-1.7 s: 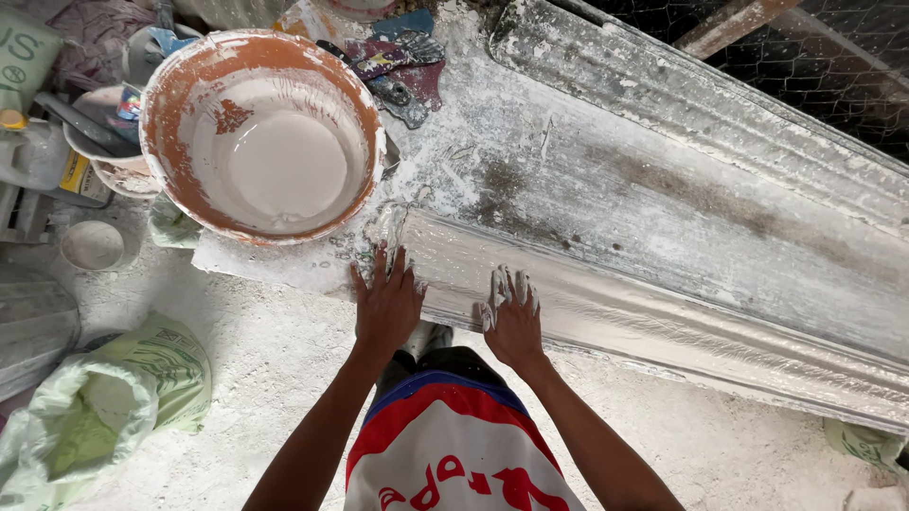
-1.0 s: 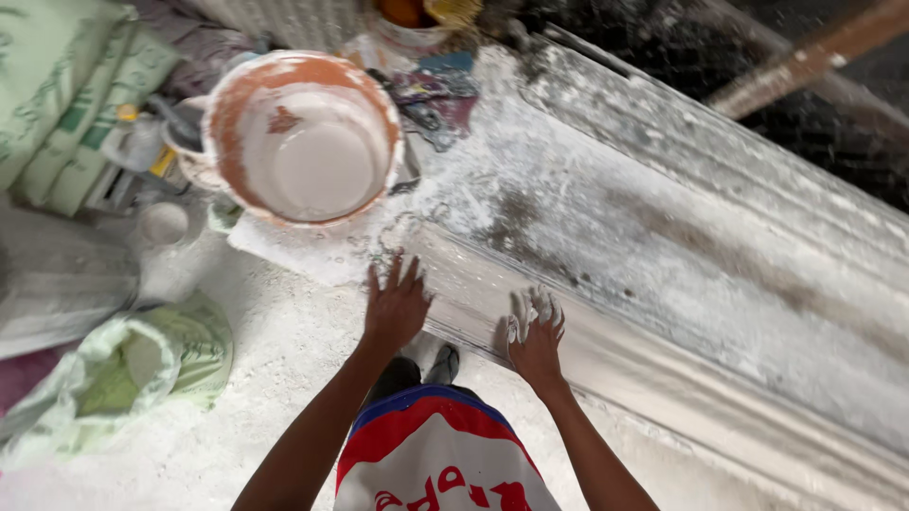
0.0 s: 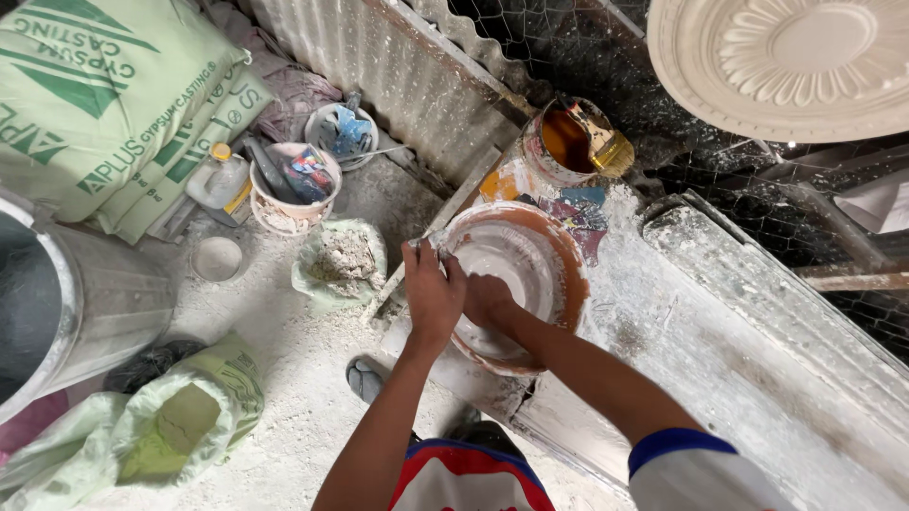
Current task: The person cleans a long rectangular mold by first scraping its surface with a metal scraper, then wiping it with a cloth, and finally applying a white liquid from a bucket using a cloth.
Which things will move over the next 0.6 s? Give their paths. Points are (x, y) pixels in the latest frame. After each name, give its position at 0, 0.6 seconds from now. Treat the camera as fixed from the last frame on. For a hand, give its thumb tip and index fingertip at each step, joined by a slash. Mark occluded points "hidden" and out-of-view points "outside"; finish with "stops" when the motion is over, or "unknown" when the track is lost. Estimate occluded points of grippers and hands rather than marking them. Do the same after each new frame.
right hand: (464, 297)/(467, 286) (473, 312)/(479, 313)

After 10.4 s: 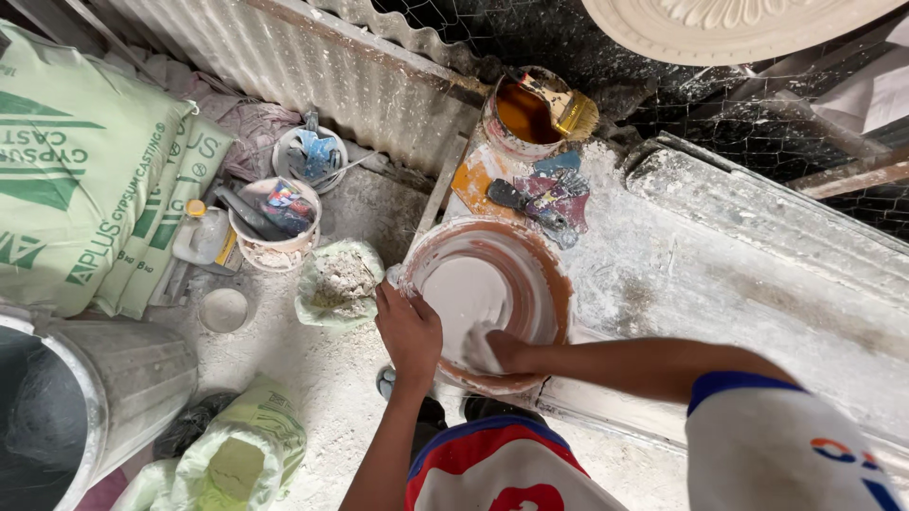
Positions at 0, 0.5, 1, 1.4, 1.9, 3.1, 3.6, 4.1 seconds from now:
orange plastic bucket: (486, 304) (477, 304) (468, 292) (478, 264) (494, 256) (513, 273) stops
left hand: (415, 298)/(392, 276) (405, 296)/(392, 282) (399, 283)/(374, 263) (410, 256)/(373, 238) (427, 238)/(411, 243) (479, 282)/(474, 287) (474, 288)/(470, 294) (473, 291)/(473, 310)
right hand: (447, 328)/(452, 324) (449, 281)/(454, 278) (469, 279)/(472, 274) (561, 238)/(572, 233) (568, 250)/(574, 259) (561, 252)/(563, 260) (552, 252)/(554, 256) (552, 255)/(551, 259)

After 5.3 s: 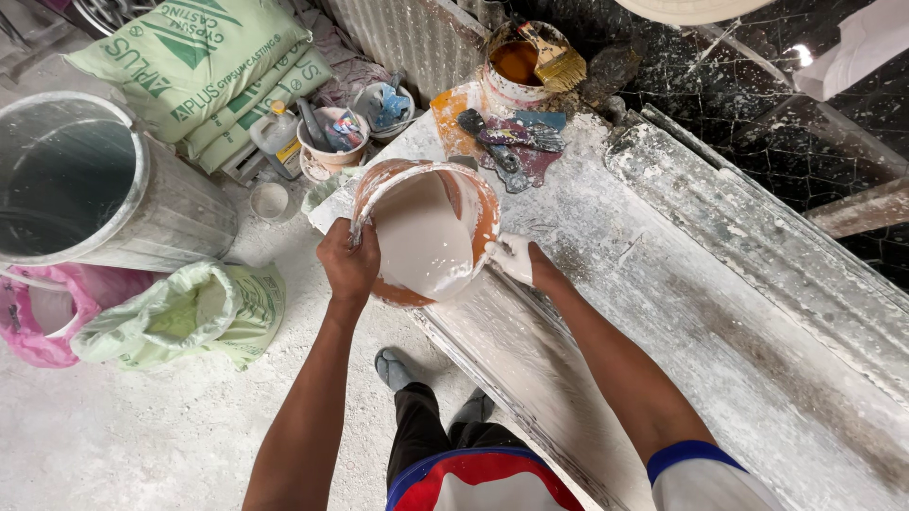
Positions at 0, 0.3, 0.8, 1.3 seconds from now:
orange plastic bucket: (425, 233) (428, 232) (442, 235) (466, 256)
left hand: (370, 223)/(362, 235) (372, 225)/(364, 238) (387, 232)/(381, 241) (420, 257)/(413, 264)
right hand: (489, 247)/(492, 255) (490, 245)/(493, 254) (502, 251)/(501, 259) (523, 270)/(520, 276)

